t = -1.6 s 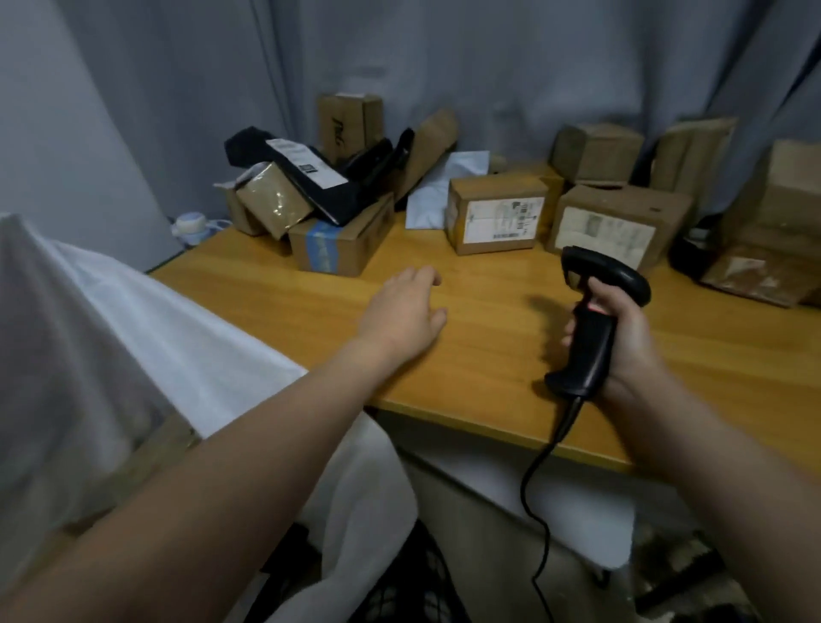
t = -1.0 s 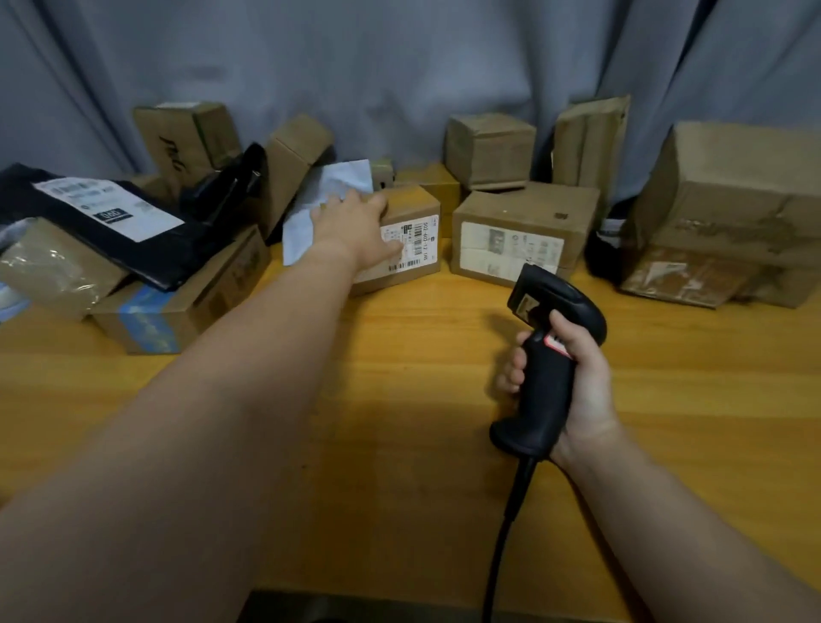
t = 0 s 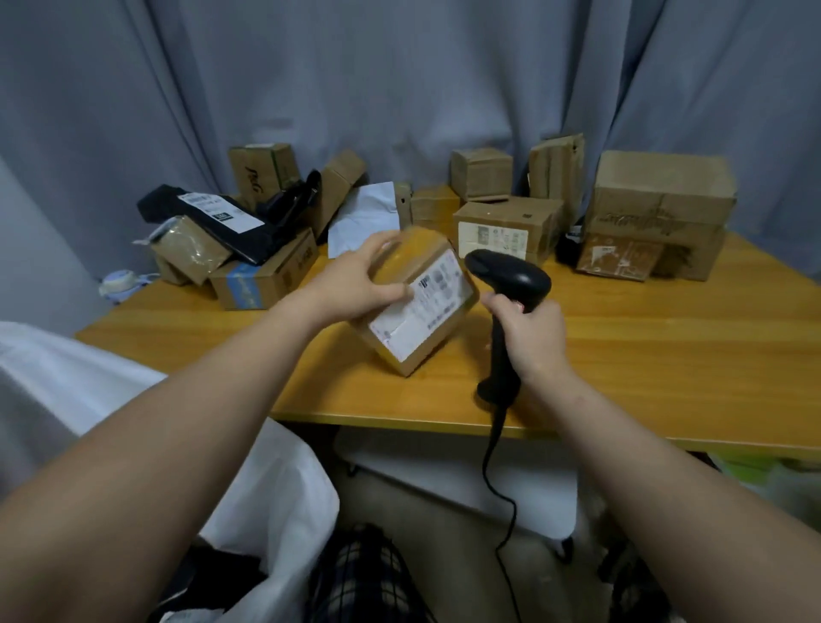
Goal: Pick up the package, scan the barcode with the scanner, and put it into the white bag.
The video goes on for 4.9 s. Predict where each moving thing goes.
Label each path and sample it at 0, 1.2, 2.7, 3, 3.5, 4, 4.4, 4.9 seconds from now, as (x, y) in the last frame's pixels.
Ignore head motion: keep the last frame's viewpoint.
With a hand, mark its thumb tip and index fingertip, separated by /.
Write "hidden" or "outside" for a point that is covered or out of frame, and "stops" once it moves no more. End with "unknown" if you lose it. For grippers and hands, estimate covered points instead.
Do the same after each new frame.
black barcode scanner: (507, 319) (476, 343) (294, 402) (349, 314) (274, 199) (261, 232) (336, 251) (451, 246)
cardboard box with yellow tape: (414, 299) (383, 300) (170, 549) (170, 549) hidden hidden hidden hidden
black mailer with white label: (213, 218) (213, 218) (213, 218) (213, 218) (213, 218) (227, 233) (295, 256) (394, 253)
small clear-taped box with red writing on label: (190, 249) (190, 249) (190, 249) (190, 249) (190, 249) (199, 261) (258, 289) (359, 305)
cardboard box with blue tape: (264, 274) (264, 274) (264, 274) (264, 274) (264, 274) (260, 290) (339, 316) (449, 327)
white poly mailer with label: (156, 233) (156, 233) (156, 233) (156, 233) (161, 229) (165, 226) (220, 240) (324, 238)
plain brown cardboard box: (167, 263) (167, 263) (167, 263) (167, 263) hidden hidden hidden (312, 277)
plain black plastic mailer: (291, 206) (291, 206) (291, 206) (291, 206) (291, 206) (304, 201) (342, 198) hidden
left hand: (419, 289)/(402, 232) (382, 313)/(329, 272) (198, 390)/(190, 376) (254, 319)/(220, 291) (166, 185)/(132, 183) (205, 214)/(188, 242) (255, 240)/(234, 256) (345, 209)/(309, 215)
right hand: (483, 294)/(490, 313) (433, 332)/(446, 341) (257, 397)/(290, 413) (319, 290)/(329, 304) (249, 171)/(247, 190) (235, 215)/(244, 235) (309, 234)/(309, 255) (425, 220)/(429, 239)

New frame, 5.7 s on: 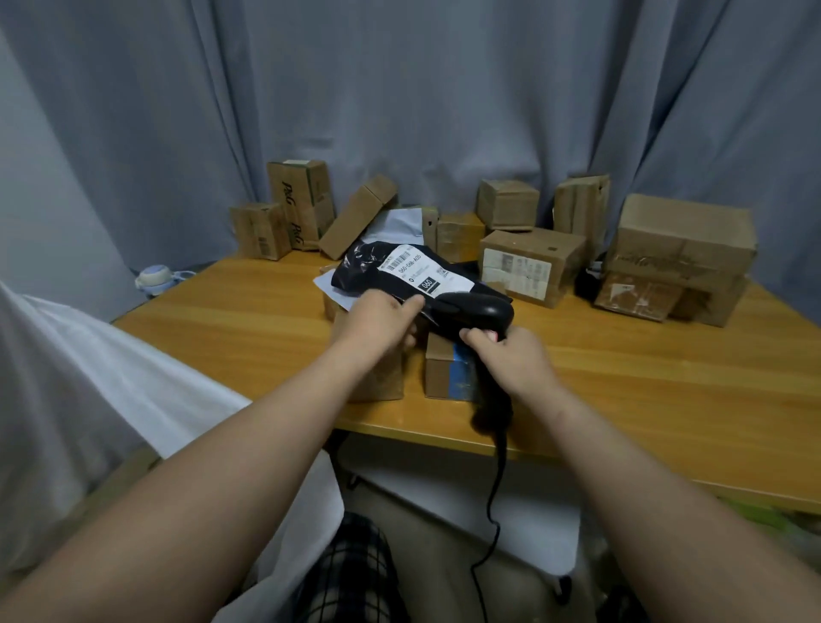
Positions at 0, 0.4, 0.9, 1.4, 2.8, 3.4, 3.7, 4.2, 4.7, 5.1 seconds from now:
black barcode scanner: (481, 344) (495, 342) (529, 318) (530, 321) (536, 334) (535, 327) (442, 333) (202, 495) (289, 456) (438, 367)
black mailer with white label: (410, 276) (427, 251) (452, 226) (444, 225) (450, 227) (450, 225) (364, 256) outside outside outside
small clear-taped box with red writing on label: (375, 370) (375, 370) (375, 370) (375, 370) (375, 370) (375, 370) (375, 370) (375, 370) (375, 370) (371, 321)
left hand: (418, 292)/(409, 322) (421, 274)/(422, 267) (409, 259)/(419, 263) (405, 250)/(413, 251) (411, 234)/(411, 237) (423, 203)/(427, 208) (342, 209)/(341, 220) (14, 464)/(7, 466) (208, 447)/(195, 442) (395, 348)/(373, 310)
right hand: (460, 330)/(472, 347) (476, 322)/(477, 333) (496, 306)/(508, 334) (501, 310)/(506, 331) (509, 323)/(506, 343) (501, 318)/(503, 332) (409, 333)/(415, 347) (159, 502)/(196, 517) (257, 454)/(277, 472) (411, 346)/(420, 338)

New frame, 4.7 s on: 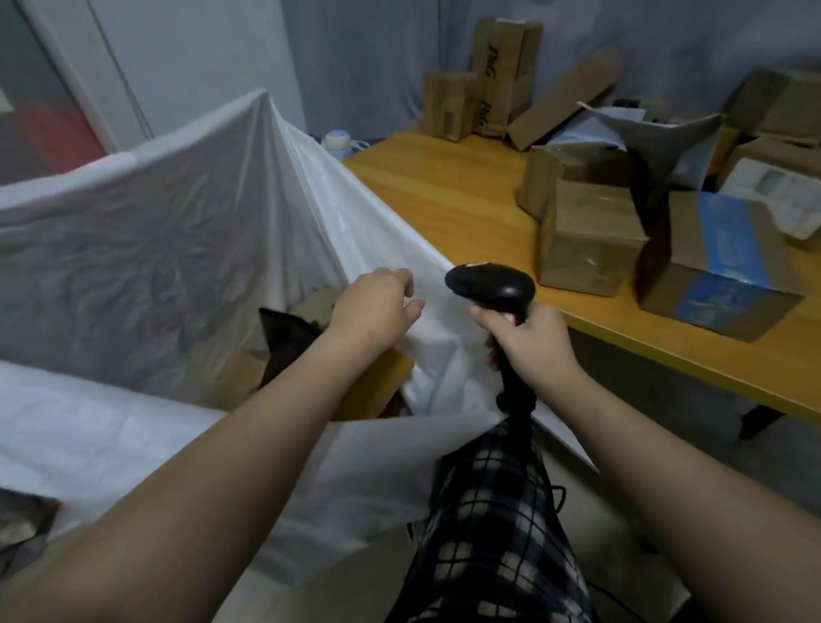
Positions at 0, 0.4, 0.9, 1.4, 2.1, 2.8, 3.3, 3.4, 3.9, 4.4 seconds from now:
black barcode scanner: (503, 321) (695, 273) (803, 282) (799, 287) outside outside outside outside (816, 340) outside
small clear-taped box with red writing on label: (590, 238) (610, 209) (599, 206) (657, 254) (669, 276) (672, 273) (663, 249) stops
cardboard box with blue tape: (718, 262) (718, 262) (770, 255) (759, 261) stops
left hand: (421, 294)/(406, 288) (637, 243)/(612, 197) (699, 234)/(653, 190) (655, 240)/(655, 214) (719, 246)/(732, 163) (663, 306)/(617, 219) (666, 266)/(608, 212) (665, 265)/(608, 211) stops
right hand: (475, 311)/(486, 332) (671, 241)/(678, 237) (794, 246)/(786, 272) (777, 256)/(794, 260) (800, 288)/outside (787, 317)/(793, 334) (772, 319)/(799, 361) (770, 321)/(779, 353) (769, 326)/(767, 347) (773, 323)/(775, 345)

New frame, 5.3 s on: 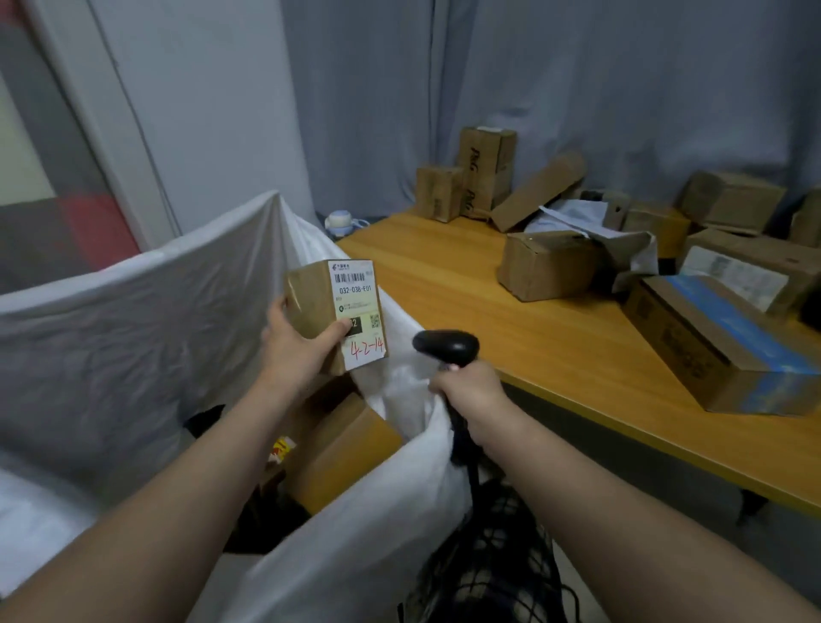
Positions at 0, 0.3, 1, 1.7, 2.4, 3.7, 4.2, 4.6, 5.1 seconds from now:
black barcode scanner: (454, 379) (498, 320) (494, 373) (674, 375) outside (805, 441) outside (786, 400) (777, 405)
small clear-taped box with red writing on label: (337, 315) (329, 275) (336, 355) hidden hidden hidden hidden hidden hidden
cardboard box with blue tape: (721, 342) (721, 342) (721, 342) (721, 342) (664, 350) (651, 361) (644, 308) (618, 298) (626, 300)
large white woven bag: (224, 411) (215, 419) (219, 424) (462, 423) stops
left hand: (353, 317)/(286, 292) (347, 281)/(279, 250) (336, 392)/(317, 328) (561, 342)/(548, 304) (722, 441)/(692, 334) (735, 366)/(718, 296) (688, 323)/(641, 238) (656, 324)/(601, 249) (661, 331)/(610, 248)
right hand: (431, 390)/(432, 382) (467, 319)/(479, 309) (469, 375)/(473, 364) (637, 354)/(666, 378) outside/(803, 378) (778, 400)/(776, 403) (781, 386)/(800, 395) (736, 377)/(761, 407) (731, 386)/(734, 413)

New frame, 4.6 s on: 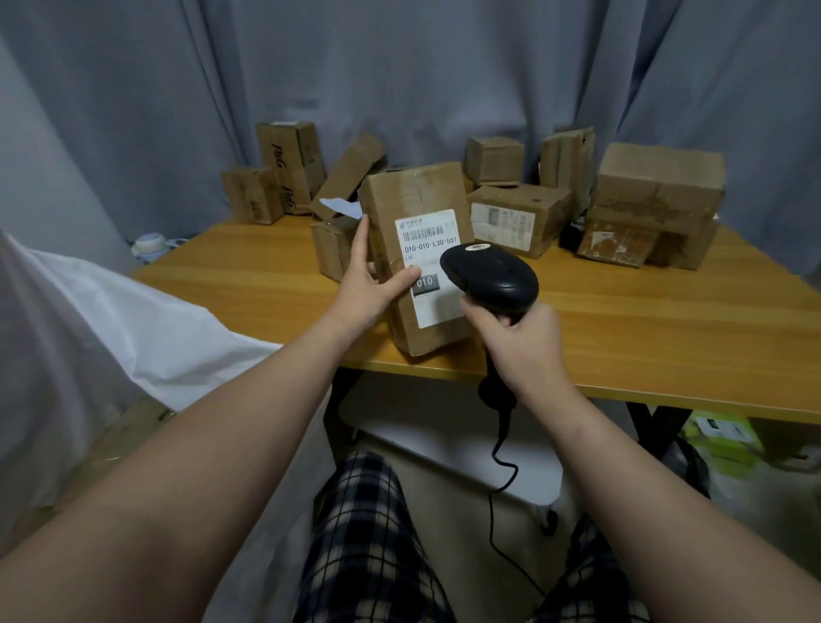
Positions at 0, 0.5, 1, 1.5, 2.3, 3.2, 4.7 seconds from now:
black barcode scanner: (493, 308) (490, 314) (499, 322) (509, 345) (550, 310) (407, 301) (449, 309)
cardboard box with blue tape: (421, 258) (426, 259) (430, 260) (423, 256) (432, 242) (330, 268) (260, 452)
left hand: (419, 274)/(366, 218) (423, 279)/(370, 215) (438, 287)/(378, 215) (427, 286)/(367, 226) (427, 277)/(377, 228) (334, 304)/(269, 257) (360, 277)/(352, 235)
right hand: (462, 301)/(477, 319) (458, 310)/(467, 330) (469, 318)/(481, 343) (473, 341)/(483, 345) (521, 301)/(547, 323) (372, 312)/(378, 307) (427, 286)/(432, 286)

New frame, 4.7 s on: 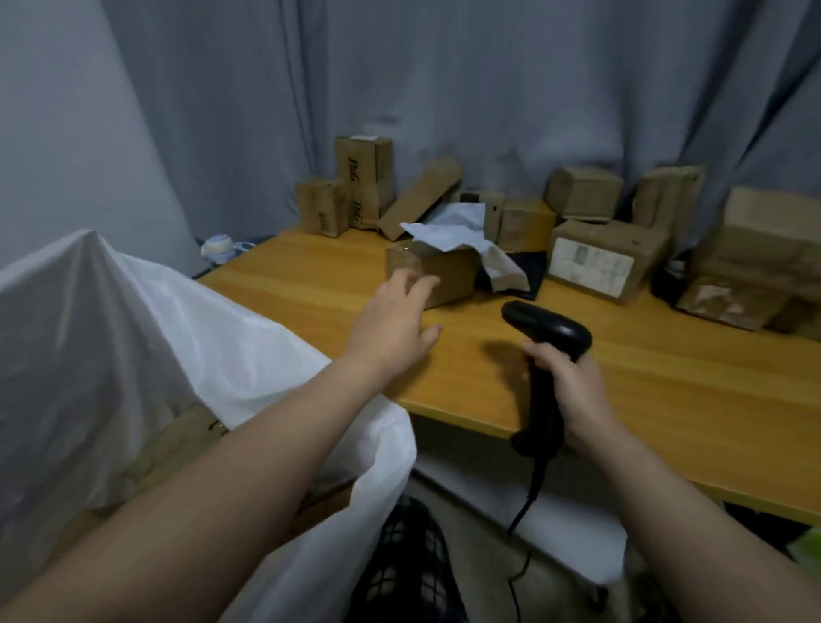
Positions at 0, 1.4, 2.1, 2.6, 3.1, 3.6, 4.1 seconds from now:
black barcode scanner: (544, 370) (620, 387) (675, 384) (673, 371) (596, 401) (592, 392) (344, 438)
white poly mailer with label: (468, 248) (511, 359) (630, 299) (548, 304) (501, 294) (503, 283) (201, 337)
left hand: (442, 320)/(436, 272) (500, 330)/(500, 311) (558, 328)/(503, 259) (504, 339)/(506, 350) (481, 332)/(482, 337) (479, 327)/(479, 343) (202, 403)/(193, 428)
right hand: (521, 340)/(524, 340) (583, 368)/(596, 350) (615, 375)/(636, 369) (629, 352)/(641, 379) (562, 389)/(575, 428) (558, 385)/(565, 410) (307, 446)/(341, 476)

